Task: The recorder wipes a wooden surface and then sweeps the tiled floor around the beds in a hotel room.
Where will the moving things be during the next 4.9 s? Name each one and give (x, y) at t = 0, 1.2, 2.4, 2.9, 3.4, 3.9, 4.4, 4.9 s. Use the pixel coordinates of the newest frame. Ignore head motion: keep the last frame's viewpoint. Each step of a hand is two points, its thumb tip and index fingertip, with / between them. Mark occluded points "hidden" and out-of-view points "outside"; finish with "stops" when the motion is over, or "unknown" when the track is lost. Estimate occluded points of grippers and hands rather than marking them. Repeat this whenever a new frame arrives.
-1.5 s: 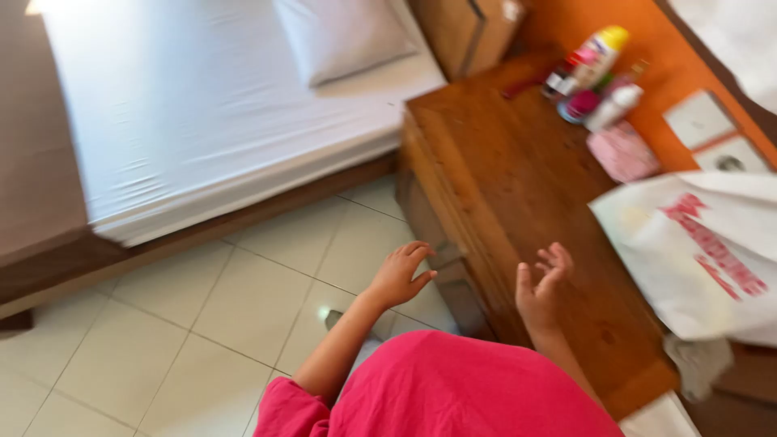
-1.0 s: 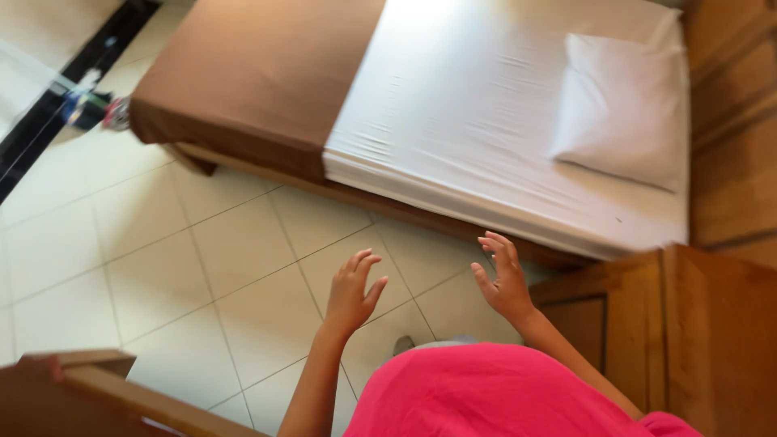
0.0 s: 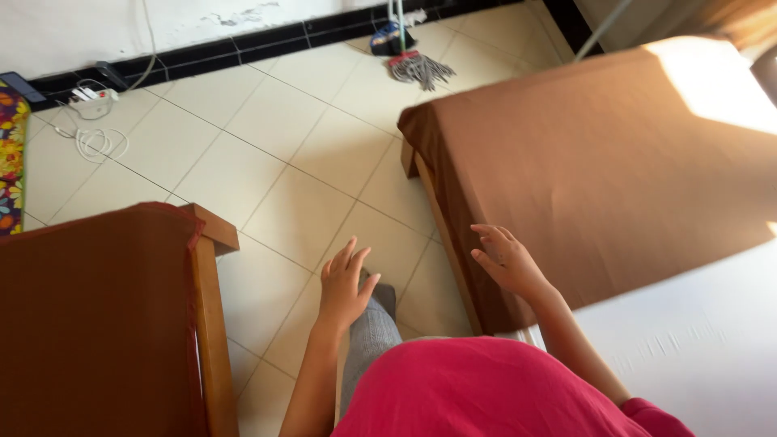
broom with white handle and black bristles: (390, 27) (390, 27) outside outside outside outside (372, 95) (365, 235)
left hand: (377, 276)/(366, 249) outside outside outside outside outside/(320, 0) (312, 78)/(321, 92) (399, 107)/(414, 112)
right hand: (474, 250)/(476, 224) outside outside outside outside (333, 51)/(338, 56) (363, 127)/(367, 129) (320, 215)/(326, 231)

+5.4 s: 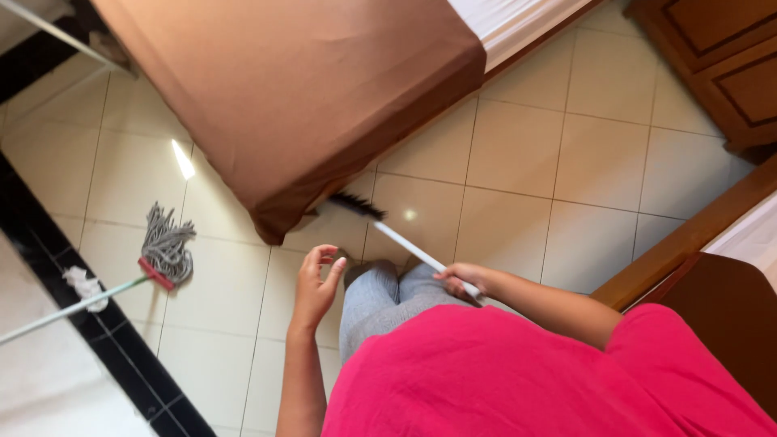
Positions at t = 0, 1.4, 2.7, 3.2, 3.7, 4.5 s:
broom with white handle and black bristles: (403, 242) (425, 213) (536, 190) (449, 179) (554, 140) (518, 137)
left hand: (343, 261)/(336, 251) (397, 223)/(390, 211) (416, 85)/(411, 76) (483, 64)/(480, 56) (571, 30)/(564, 20) (679, 15)/(671, 4)
right hand: (436, 276)/(451, 277) (450, 247)/(446, 249) (530, 230)/(528, 232) (475, 211)/(467, 215) (571, 185)/(565, 192) (529, 162)/(522, 165)

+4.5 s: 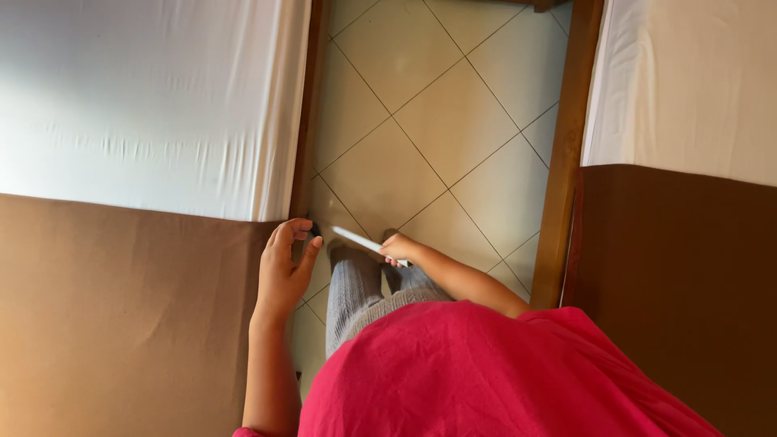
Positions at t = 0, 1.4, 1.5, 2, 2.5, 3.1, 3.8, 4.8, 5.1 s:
broom with white handle and black bristles: (354, 238) (404, 111) (431, 94) (352, 151) outside outside (466, 40) (432, 34) (444, 40)
left hand: (317, 238)/(307, 225) (210, 106)/(205, 98) (210, 96)/(206, 89) (236, 34)/(232, 28) outside outside outside outside outside
right hand: (381, 250)/(380, 252) (434, 148)/(436, 154) (440, 135)/(442, 141) (382, 160)/(382, 165) (422, 29)/(423, 37) (456, 41)/(456, 51) (465, 81)/(466, 86) (434, 81)/(431, 87) (429, 78)/(429, 83)

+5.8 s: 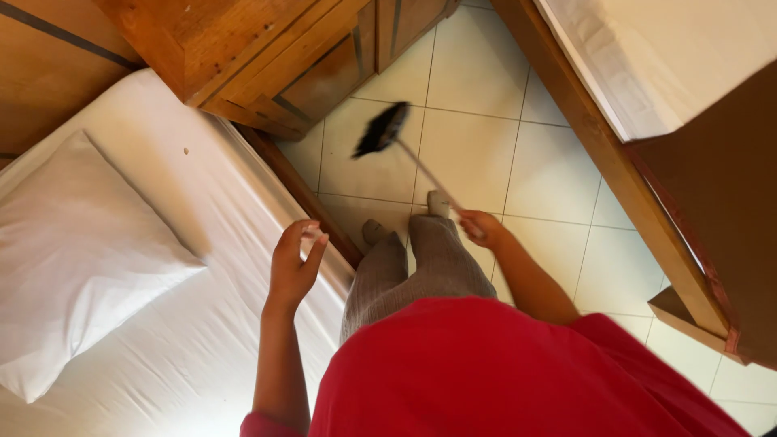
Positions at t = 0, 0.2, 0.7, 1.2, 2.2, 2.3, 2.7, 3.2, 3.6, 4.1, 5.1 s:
broom with white handle and black bristles: (418, 163) (506, 208) (403, 181) (397, 165) (387, 155) (420, 155) (401, 173) (431, 164) (497, 195) (361, 160) (446, 149)
left hand: (323, 239)/(315, 226) (346, 219)/(337, 205) (341, 209)/(334, 194) (316, 235)/(305, 224) (317, 232)/(305, 225) (315, 233)/(303, 224) (321, 222)/(310, 211) (351, 204)/(340, 191) (381, 176)/(371, 161) (383, 174)/(372, 158) (371, 155)/(358, 140)
right hand: (462, 210)/(462, 216) (535, 259)/(534, 264) (446, 234)/(449, 238) (444, 196)/(447, 205) (438, 190)/(440, 197) (467, 194)/(466, 200) (437, 222)/(439, 228) (478, 211)/(478, 219) (513, 244)/(514, 253) (394, 181)/(394, 186) (494, 195)/(494, 201)

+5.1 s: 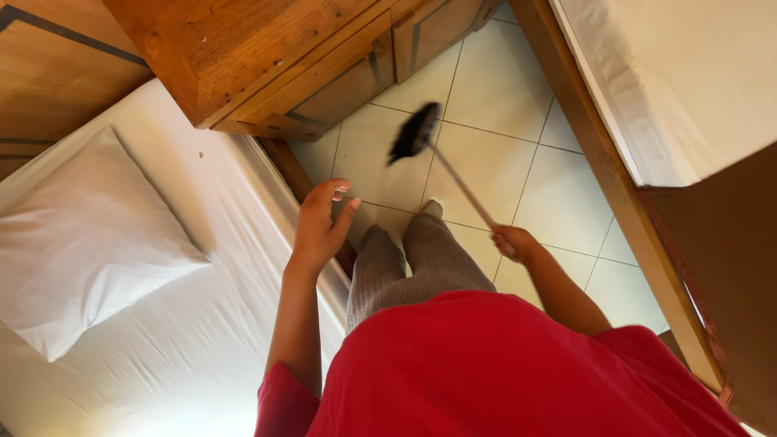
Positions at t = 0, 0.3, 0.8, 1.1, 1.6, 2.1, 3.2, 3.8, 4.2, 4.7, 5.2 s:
broom with white handle and black bristles: (452, 172) (524, 223) (400, 181) (504, 223) (464, 226) (433, 198) (480, 204) (411, 178) (504, 260) (429, 169) (530, 267)
left hand: (356, 201)/(346, 184) (378, 200)/(369, 183) (451, 200)/(447, 180) (458, 184)/(456, 165) (451, 148)/(453, 128) (386, 115)/(392, 97) (370, 90)/(376, 73) (392, 97)/(399, 80) (416, 119)/(424, 102) (474, 136)/(482, 121) (565, 140)/(571, 125)
right hand: (493, 225)/(492, 231) (536, 270)/(535, 277) (420, 227)/(420, 232) (519, 292)/(512, 294) (464, 295)/(462, 293) (438, 270)/(435, 270) (451, 246)/(450, 253) (425, 247)/(418, 243) (467, 273)/(462, 281) (414, 228)/(418, 222) (487, 294)/(484, 301)

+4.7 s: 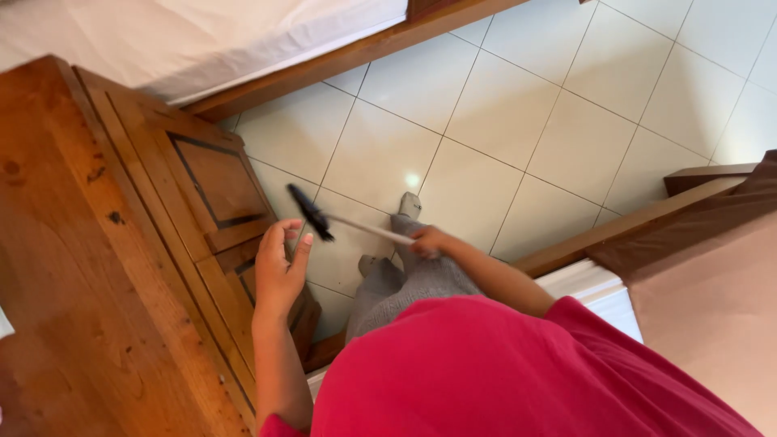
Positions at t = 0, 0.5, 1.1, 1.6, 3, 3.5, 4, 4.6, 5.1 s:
broom with white handle and black bristles: (357, 225) (471, 139) (397, 129) (391, 109) (271, 134) (387, 106) (394, 92) (428, 113) (478, 102)
left hand: (310, 235)/(298, 223) (326, 151)/(314, 141) (310, 103)/(300, 93) (197, 33)/(191, 20) (208, 57)/(207, 45) (196, 66)/(197, 58) (233, 14)/(233, 5) outside outside
right hand: (411, 249)/(407, 242) (491, 187)/(498, 190) (448, 165)/(445, 170) (414, 163)/(413, 173) (292, 167)/(300, 178) (409, 165)/(415, 173) (406, 157)/(401, 163) (456, 163)/(452, 165) (492, 149)/(492, 149)

